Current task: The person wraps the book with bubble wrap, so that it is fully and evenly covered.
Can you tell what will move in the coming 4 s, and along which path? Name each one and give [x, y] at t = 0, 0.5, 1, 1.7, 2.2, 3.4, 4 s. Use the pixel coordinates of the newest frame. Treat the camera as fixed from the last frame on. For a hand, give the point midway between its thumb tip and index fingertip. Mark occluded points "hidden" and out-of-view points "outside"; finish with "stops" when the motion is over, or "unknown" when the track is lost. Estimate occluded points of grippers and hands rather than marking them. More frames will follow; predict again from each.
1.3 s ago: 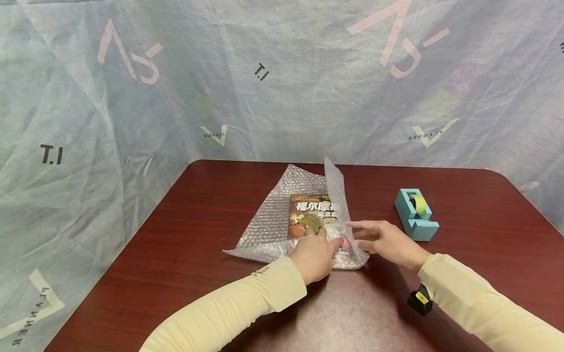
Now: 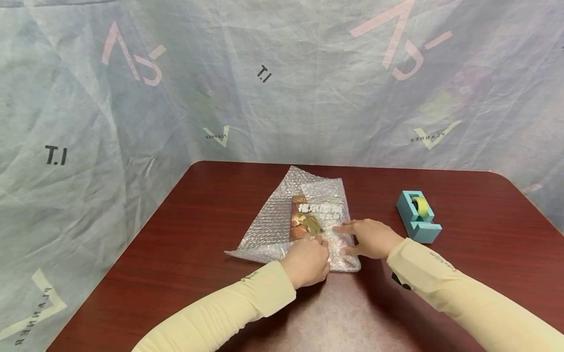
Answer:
left hand: [326, 257] [326, 256] [326, 255] [326, 245] [316, 206] [288, 179] [298, 180]

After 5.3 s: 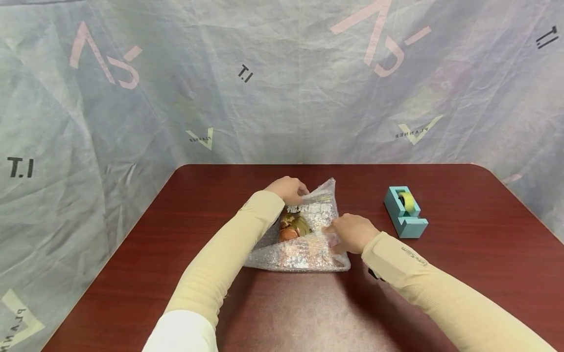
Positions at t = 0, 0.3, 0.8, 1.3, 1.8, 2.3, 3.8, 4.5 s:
left hand: [307, 198] [316, 201] [320, 209] [328, 207] [324, 203] [317, 207] [313, 206] [312, 203]
right hand: [328, 244] [328, 245] [328, 245] [330, 246] [330, 246] [327, 243] [321, 228] [319, 227]

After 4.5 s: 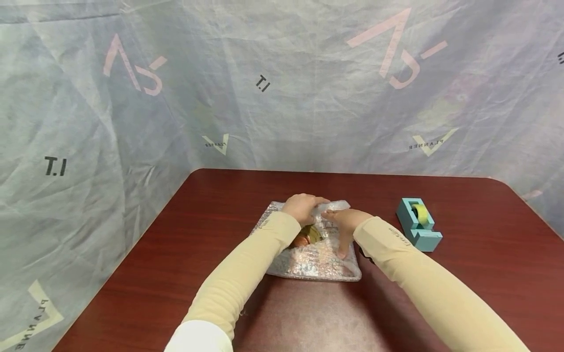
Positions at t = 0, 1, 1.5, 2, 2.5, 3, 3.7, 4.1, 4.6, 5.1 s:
clear bubble wrap sheet: [309, 241] [303, 239] [303, 240] [303, 240] [303, 240] [303, 240] [305, 239] [312, 239] [320, 239] [322, 239]
left hand: [323, 210] [278, 211] [255, 225] [250, 243] [253, 246] [252, 244] [269, 233] [286, 227] [304, 229] [322, 231]

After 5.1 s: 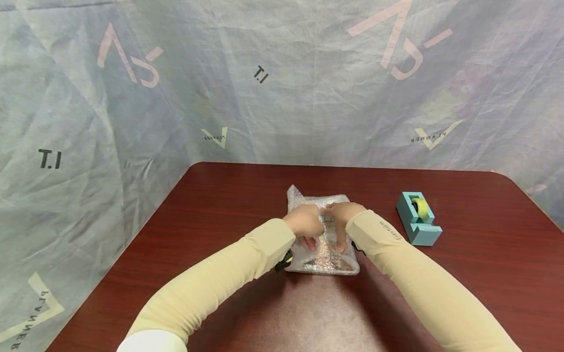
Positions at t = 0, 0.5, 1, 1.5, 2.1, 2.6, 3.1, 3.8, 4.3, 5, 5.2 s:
left hand: [320, 225] [325, 235] [327, 243] [319, 247] [319, 246] [323, 244] [319, 252] [326, 252] stops

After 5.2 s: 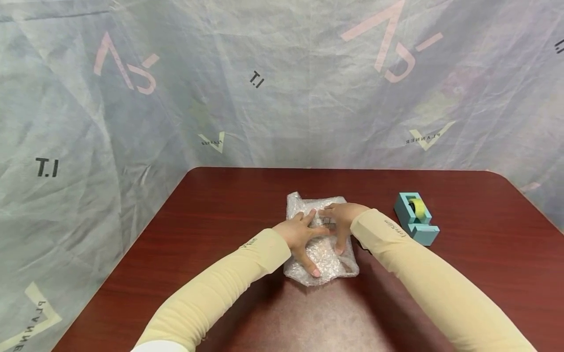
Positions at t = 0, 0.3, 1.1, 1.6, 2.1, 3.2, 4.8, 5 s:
right hand: [328, 232] [328, 232] [345, 209] [394, 199] [435, 215] [432, 227] [431, 224] [426, 214]

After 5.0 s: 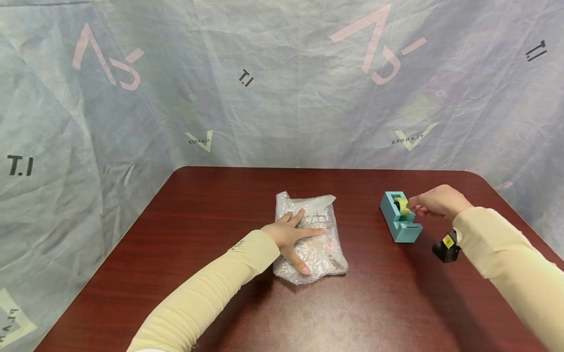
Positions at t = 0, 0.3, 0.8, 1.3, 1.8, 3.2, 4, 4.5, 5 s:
right hand: [411, 212] [411, 221] [414, 218] [411, 212] [413, 215] [420, 214] [422, 214] [419, 218] [423, 220]

